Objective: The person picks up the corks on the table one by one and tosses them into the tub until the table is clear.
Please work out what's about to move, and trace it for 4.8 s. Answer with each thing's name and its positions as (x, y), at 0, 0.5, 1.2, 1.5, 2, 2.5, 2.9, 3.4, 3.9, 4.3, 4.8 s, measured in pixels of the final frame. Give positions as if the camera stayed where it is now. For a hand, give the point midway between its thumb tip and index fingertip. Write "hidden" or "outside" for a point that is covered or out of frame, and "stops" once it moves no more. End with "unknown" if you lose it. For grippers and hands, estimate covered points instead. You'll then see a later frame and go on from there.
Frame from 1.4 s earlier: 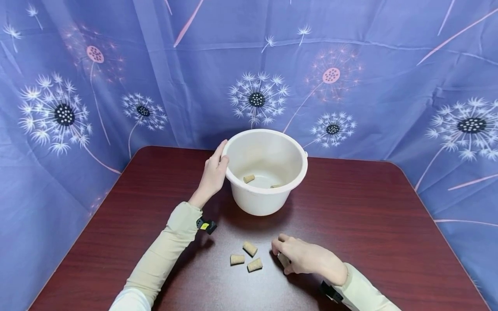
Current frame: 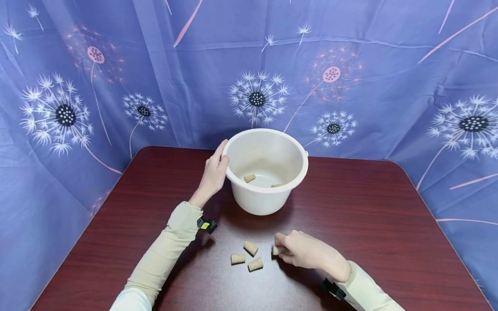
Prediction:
tan cork: (279, 251) (274, 247) (271, 245) (271, 244) (272, 242) (272, 241) (272, 239) (272, 238) (273, 237) (273, 234) (275, 230)
right hand: (284, 253) (276, 249) (274, 246) (274, 247) (276, 245) (278, 244) (280, 242) (280, 242) (281, 241) (279, 237) (281, 231)

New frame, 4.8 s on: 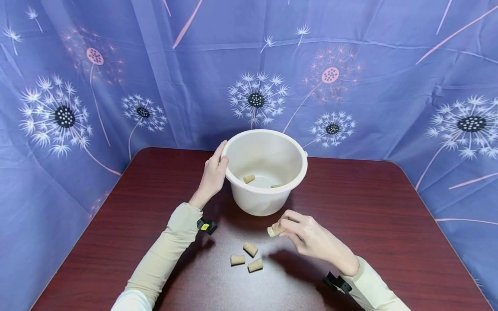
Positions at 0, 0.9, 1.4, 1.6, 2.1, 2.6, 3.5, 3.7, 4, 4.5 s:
tan cork: (275, 231) (275, 226) (275, 221) (276, 220) (277, 216) (278, 214) (279, 209) (279, 208) (280, 208) (281, 204)
right hand: (281, 232) (284, 228) (286, 224) (285, 221) (284, 218) (285, 216) (286, 211) (286, 211) (285, 210) (286, 205)

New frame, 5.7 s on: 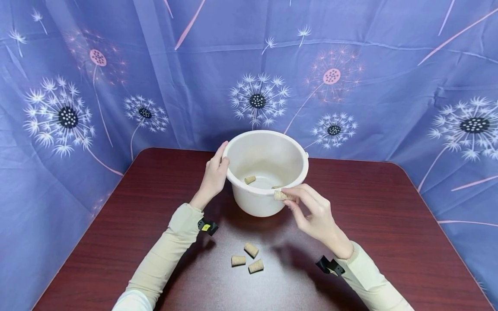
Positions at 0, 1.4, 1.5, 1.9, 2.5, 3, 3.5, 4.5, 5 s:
tan cork: (283, 196) (288, 185) (288, 183) (289, 179) (290, 176) (289, 174) hidden hidden hidden
right hand: (286, 195) (293, 185) (293, 184) (292, 179) (292, 175) (293, 172) (294, 172) (300, 182) (298, 191)

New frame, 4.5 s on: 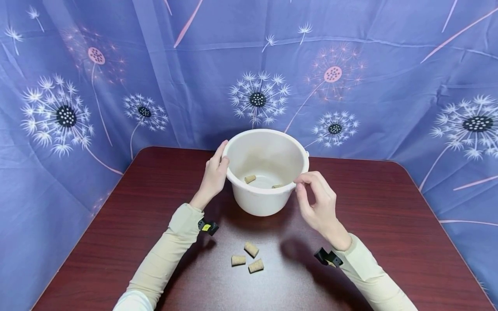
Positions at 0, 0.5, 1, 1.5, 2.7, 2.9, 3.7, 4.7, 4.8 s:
right hand: (300, 182) (299, 191) (295, 204) (290, 214) (279, 234) (278, 236) (272, 240) (261, 246) (259, 246)

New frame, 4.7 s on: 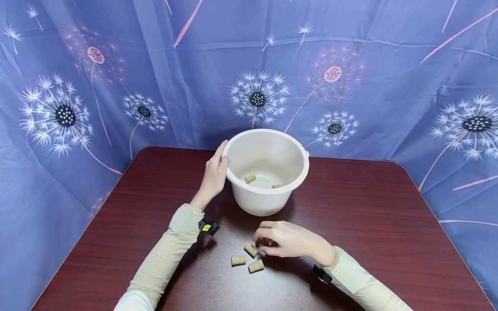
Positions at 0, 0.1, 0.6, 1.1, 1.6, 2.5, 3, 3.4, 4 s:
right hand: (261, 246) (259, 246) (253, 249) (251, 251) (250, 251) (252, 251) (256, 256) stops

